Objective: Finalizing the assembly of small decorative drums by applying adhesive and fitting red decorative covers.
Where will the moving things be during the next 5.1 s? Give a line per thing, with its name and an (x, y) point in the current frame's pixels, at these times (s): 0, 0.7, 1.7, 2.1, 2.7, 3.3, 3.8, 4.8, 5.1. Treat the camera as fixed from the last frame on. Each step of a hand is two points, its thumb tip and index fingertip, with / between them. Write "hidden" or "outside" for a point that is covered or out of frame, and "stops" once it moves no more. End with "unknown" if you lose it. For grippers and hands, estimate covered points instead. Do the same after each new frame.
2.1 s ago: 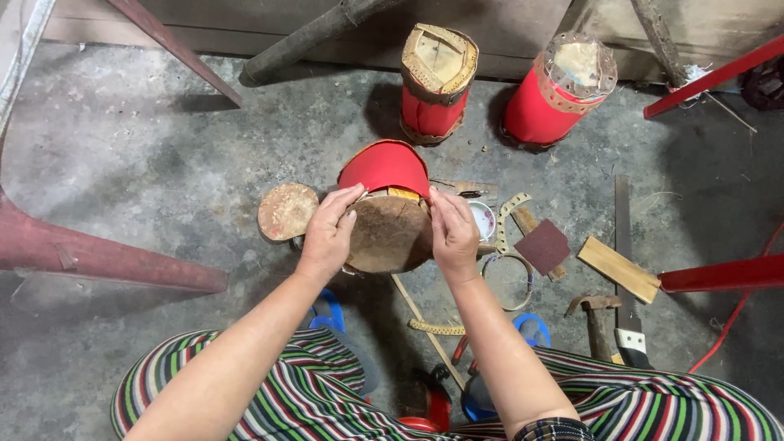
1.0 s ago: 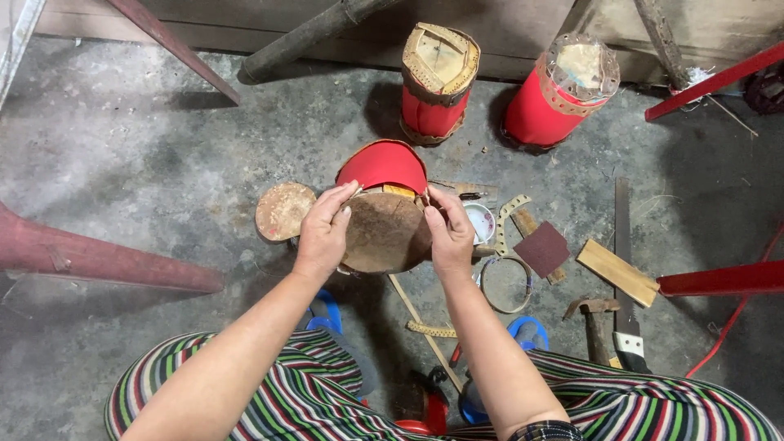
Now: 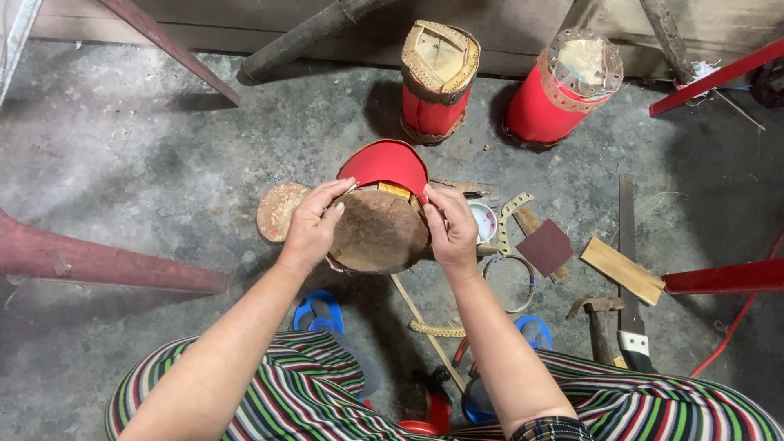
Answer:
wide drum with red cover and brown head: (381, 208) (382, 212) (383, 210) (385, 208) (388, 202) (398, 208) (394, 216) stops
thin brown perforated trim strip: hidden (348, 276) (343, 271) (348, 268) (335, 250) (361, 262) (356, 271) (353, 264) (352, 261)
left hand: (340, 204)/(351, 183) (358, 222)/(352, 185) (357, 205)/(347, 179) (362, 196)/(351, 171) (275, 173)/(276, 168) (375, 184)/(382, 173) (377, 209)/(384, 199) (378, 206)/(377, 197) (377, 201)/(372, 196)
right hand: (429, 203)/(426, 188) (435, 207)/(428, 195) (427, 207)/(418, 196) (419, 215)/(429, 182) (432, 190)/(434, 162) (440, 204)/(439, 174) (436, 222)/(436, 189) (431, 225)/(433, 189) (429, 227)/(431, 190)

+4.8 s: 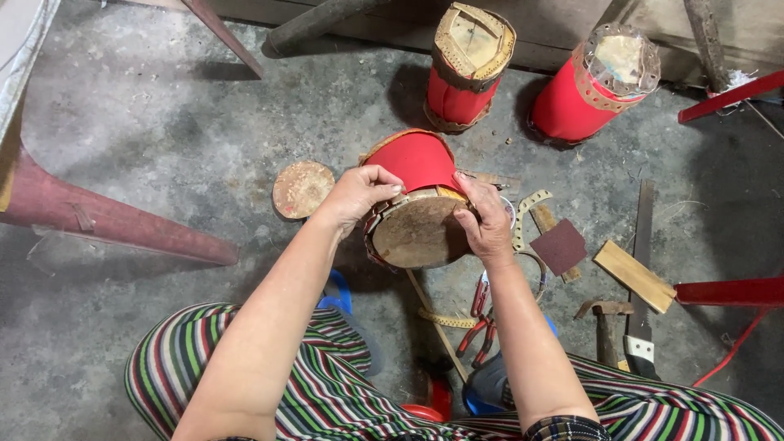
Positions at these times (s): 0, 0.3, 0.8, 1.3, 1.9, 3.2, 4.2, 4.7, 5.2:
wide drum with red cover and brown head: (415, 201) (414, 200) (413, 199) (414, 197) (414, 196) (408, 193) (413, 194) (414, 197) (403, 170)
thin brown perforated trim strip: (371, 245) (370, 243) (391, 204) (392, 201) (389, 203) (373, 185) (379, 183) (367, 205) (372, 193)
left hand: (402, 189)/(400, 180) (400, 184)/(395, 178) (405, 202)/(397, 190) (411, 204)/(396, 187) (404, 198)/(397, 189) (387, 181)/(382, 167) (390, 180)/(389, 167) (369, 168)/(351, 197) (379, 163)/(361, 170)
right hand: (454, 212)/(459, 176) (452, 214)/(457, 177) (450, 211)/(456, 175) (449, 206)/(457, 172) (447, 206)/(453, 170) (462, 200)/(471, 166) (485, 193)/(482, 163) (484, 192)/(482, 169) (469, 181)/(453, 170)

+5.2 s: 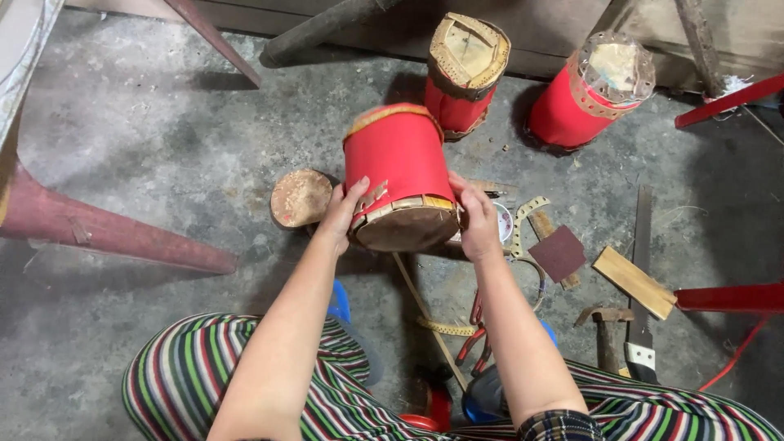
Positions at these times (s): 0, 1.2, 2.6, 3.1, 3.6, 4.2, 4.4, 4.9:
wide drum with red cover and brown head: (399, 179) (387, 166) stops
thin brown perforated trim strip: (369, 202) (375, 208) (379, 219) (380, 218) (381, 220) stops
left hand: (375, 173)/(357, 178) (365, 186)/(358, 186) (379, 211)/(376, 204) (381, 210)/(380, 205) (381, 215)/(383, 206) (383, 216)/(380, 212) stops
right hand: (465, 189)/(449, 178) (444, 203)/(438, 188) (415, 204)/(412, 184) (416, 205)/(412, 187) (408, 216)/(411, 185) stops

